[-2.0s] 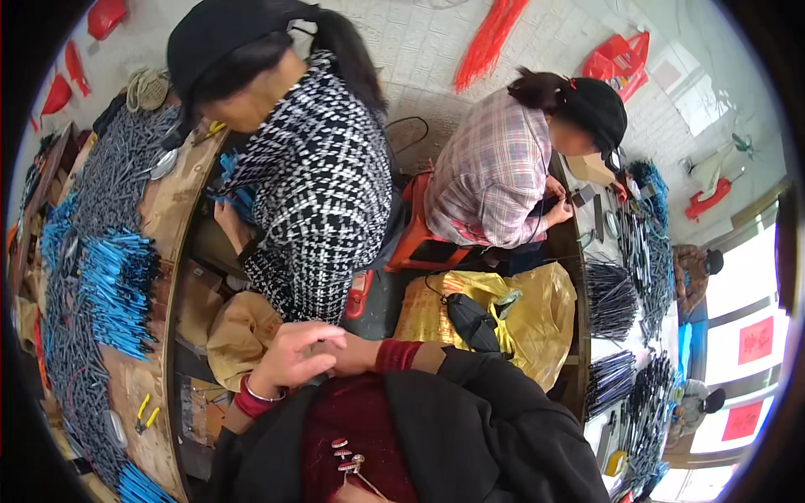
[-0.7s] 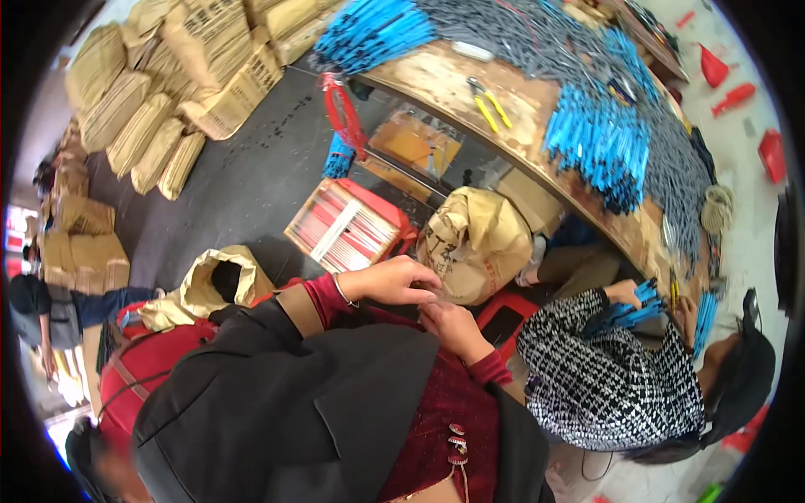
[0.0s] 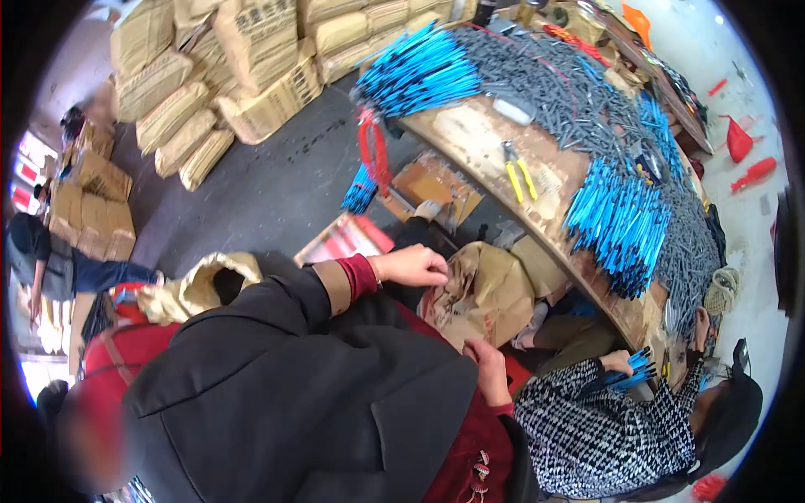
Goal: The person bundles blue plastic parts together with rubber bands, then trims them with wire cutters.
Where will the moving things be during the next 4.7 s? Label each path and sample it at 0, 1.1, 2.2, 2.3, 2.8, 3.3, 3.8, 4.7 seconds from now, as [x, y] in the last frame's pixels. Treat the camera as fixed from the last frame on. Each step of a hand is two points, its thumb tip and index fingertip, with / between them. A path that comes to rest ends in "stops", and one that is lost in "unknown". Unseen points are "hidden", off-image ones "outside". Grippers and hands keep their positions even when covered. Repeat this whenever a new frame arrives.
bundle of blue plastic ribs: [418, 73] [418, 73] [418, 73] [418, 73] [418, 73] [418, 73] [418, 73] [429, 105]
red plastic tying string: [553, 73] [553, 73] outside outside [390, 60] [378, 103] [417, 69] [427, 84]
left hand: [442, 283]/[442, 275] [378, 47]/[373, 48] outside outside [357, 48]/[355, 60] [375, 94]/[373, 104] [392, 46]/[387, 53] [386, 70]/[391, 74]
right hand: [467, 349]/[467, 342] [421, 179]/[423, 176] [395, 2]/outside [390, 6]/[396, 0] [445, 72]/[460, 69] [410, 104]/[410, 95] [439, 93]/[434, 98] [460, 109]/[457, 111]

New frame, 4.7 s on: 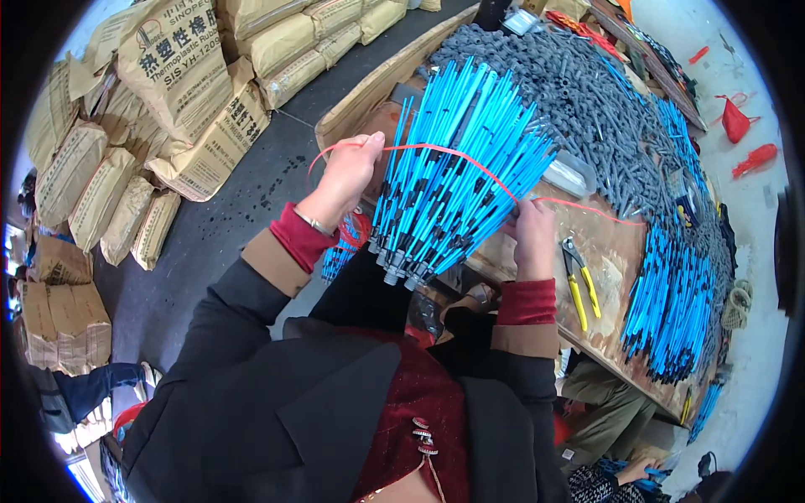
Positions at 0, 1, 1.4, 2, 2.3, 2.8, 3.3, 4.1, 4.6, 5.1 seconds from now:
bundle of blue plastic ribs: [453, 174] [536, 88] [526, 229] [466, 367] [440, 305] [465, 318] [460, 332] [418, 363] [419, 362] [471, 379]
red plastic tying string: [463, 156] [628, 173] [592, 210] [540, 256] [517, 274] [479, 245] [496, 272] [483, 303] [514, 371] [504, 349]
left hand: [382, 133]/[391, 136] [473, 79]/[498, 80] [453, 187]/[509, 188] [509, 350]/[519, 362] [480, 242]/[489, 242] [486, 260]/[492, 268] [501, 266]/[492, 288] [464, 303]/[475, 289] [463, 268]/[449, 300] [458, 264]/[464, 281]
right hand: [521, 201]/[514, 203] [602, 157]/[590, 146] [568, 268]/[554, 259] [507, 343]/[497, 341] [490, 317]/[485, 314] [506, 313]/[504, 311] [522, 305]/[516, 308] [523, 323]/[515, 323] [575, 402]/[563, 406] [443, 433]/[440, 429]

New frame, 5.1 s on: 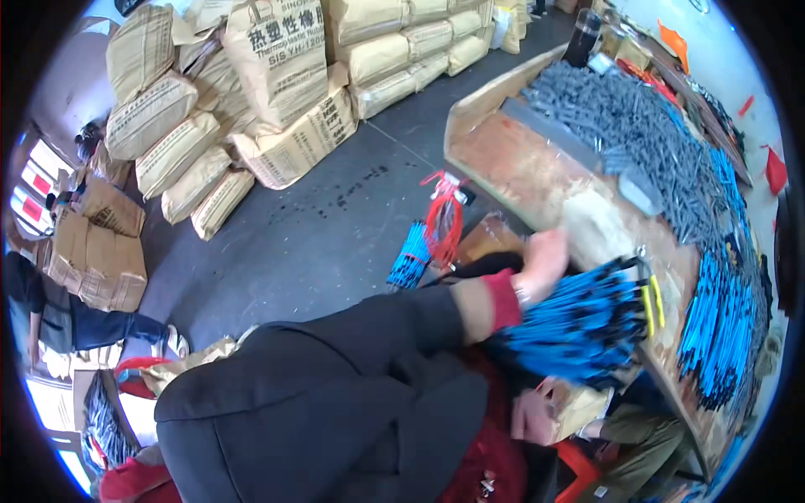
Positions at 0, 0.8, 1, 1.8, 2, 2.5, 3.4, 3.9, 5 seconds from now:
bundle of blue plastic ribs: [572, 324] [538, 339] [539, 324] [520, 339] [538, 336] [540, 303] [555, 307] [562, 297] [574, 306]
red plastic tying string: [596, 305] [576, 292] [509, 324] [535, 304] [537, 302] [542, 297] [559, 295] [559, 305] [566, 321]
left hand: [562, 221]/[563, 240] [572, 286]/[556, 289] [571, 271]/[552, 283] [557, 306]/[536, 329] [570, 301]/[547, 321] [560, 268]/[552, 284] [545, 337]/[541, 332] [543, 331]/[543, 326] [557, 323]/[550, 307]
right hand: [527, 400]/[522, 398] [557, 345]/[555, 345] [550, 319]/[552, 319] [529, 382]/[534, 378] [573, 351]/[559, 367] [575, 273]/[565, 279] [575, 339]/[566, 343] [574, 308]/[576, 297] [562, 332]/[564, 327]

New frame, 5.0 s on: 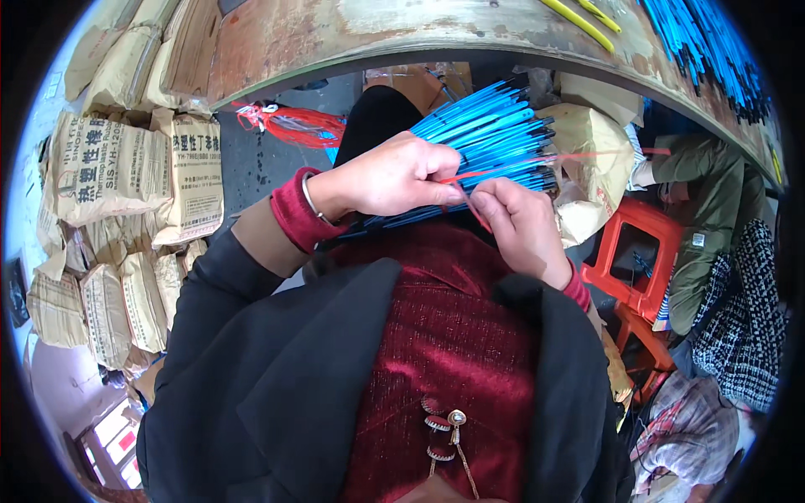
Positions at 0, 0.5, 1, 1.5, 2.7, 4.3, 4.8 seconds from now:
bundle of blue plastic ribs: [468, 153] [532, 148] [514, 158] [515, 159] [506, 144] [453, 147] [454, 139]
red plastic tying string: [472, 182] [467, 94] [441, 115] hidden hidden [514, 181] [445, 239]
left hand: [456, 199]/[430, 188] [471, 164]/[459, 158] [479, 167]/[465, 157] [477, 164]/[474, 172] [453, 82]/[426, 102] [443, 173]/[450, 162] [435, 210]/[439, 205]
right hand: [479, 201]/[477, 192] [523, 164]/[507, 168] [478, 192]/[476, 197] [472, 159]/[469, 147] [488, 123]/[480, 145] [465, 160]/[463, 185] [525, 149]/[514, 173]

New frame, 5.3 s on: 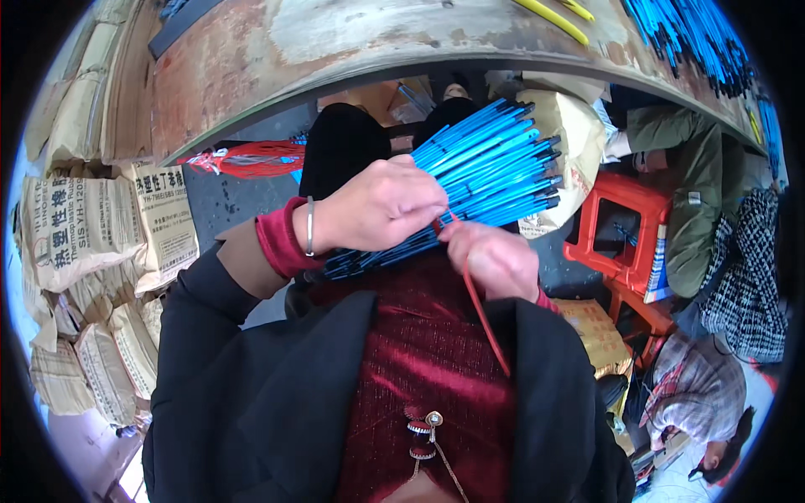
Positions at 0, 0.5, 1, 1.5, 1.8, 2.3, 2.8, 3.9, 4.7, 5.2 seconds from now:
bundle of blue plastic ribs: [453, 186] [449, 196] [440, 197] [440, 192] [442, 192] [434, 191] [507, 211] hidden outside outside
red plastic tying string: [455, 226] [451, 231] [434, 238] [429, 228] [439, 214] [433, 189] [461, 267] outside outside [391, 26]
left hand: [436, 222]/[437, 220] [423, 224]/[416, 221] [413, 237]/[417, 227] [427, 205]/[428, 197] [429, 201]/[421, 203] [418, 175]/[412, 162] [437, 335]/[441, 215] unknown
right hand: [460, 262]/[463, 268] [446, 258]/[446, 239] [430, 220]/[424, 199] [440, 212]/[436, 195] [451, 200]/[449, 186] [463, 267]/[466, 261] [464, 297]/[467, 260] outside outside [517, 7]/outside

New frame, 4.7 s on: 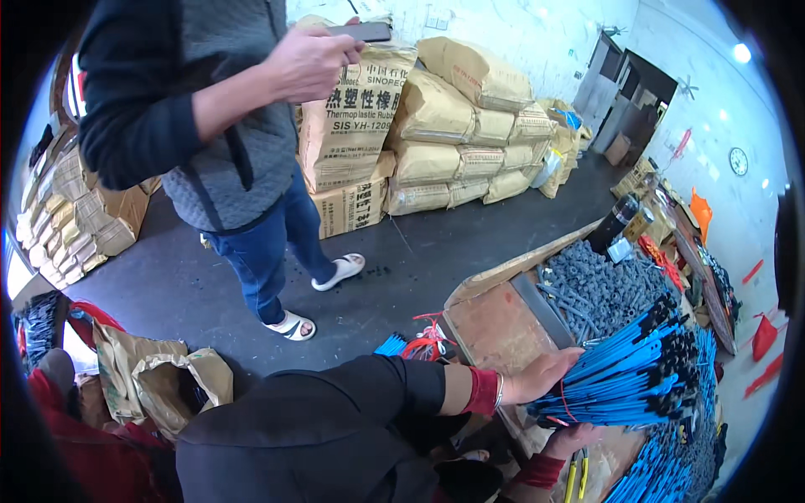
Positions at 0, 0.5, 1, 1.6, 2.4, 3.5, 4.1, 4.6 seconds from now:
bundle of blue plastic ribs: [616, 377] [597, 402] [383, 334] [296, 318] [365, 339] stops
red plastic tying string: [565, 402] [554, 417] [383, 350] [301, 319] [356, 342] [356, 342] hidden hidden
left hand: [573, 356]/[589, 354] [531, 442]/[572, 385] [343, 312]/[381, 327] [289, 296]/[296, 304] [358, 361]/[355, 359] [312, 353]/[308, 350] [341, 363]/[341, 357] [512, 412]/[527, 403]
right hand: [588, 419]/[594, 403] [586, 456]/[587, 424] [420, 391]/[443, 363] [488, 353]/[498, 341] [481, 343]/[499, 338] [503, 375]/[519, 368] [535, 433]/[550, 422] unknown

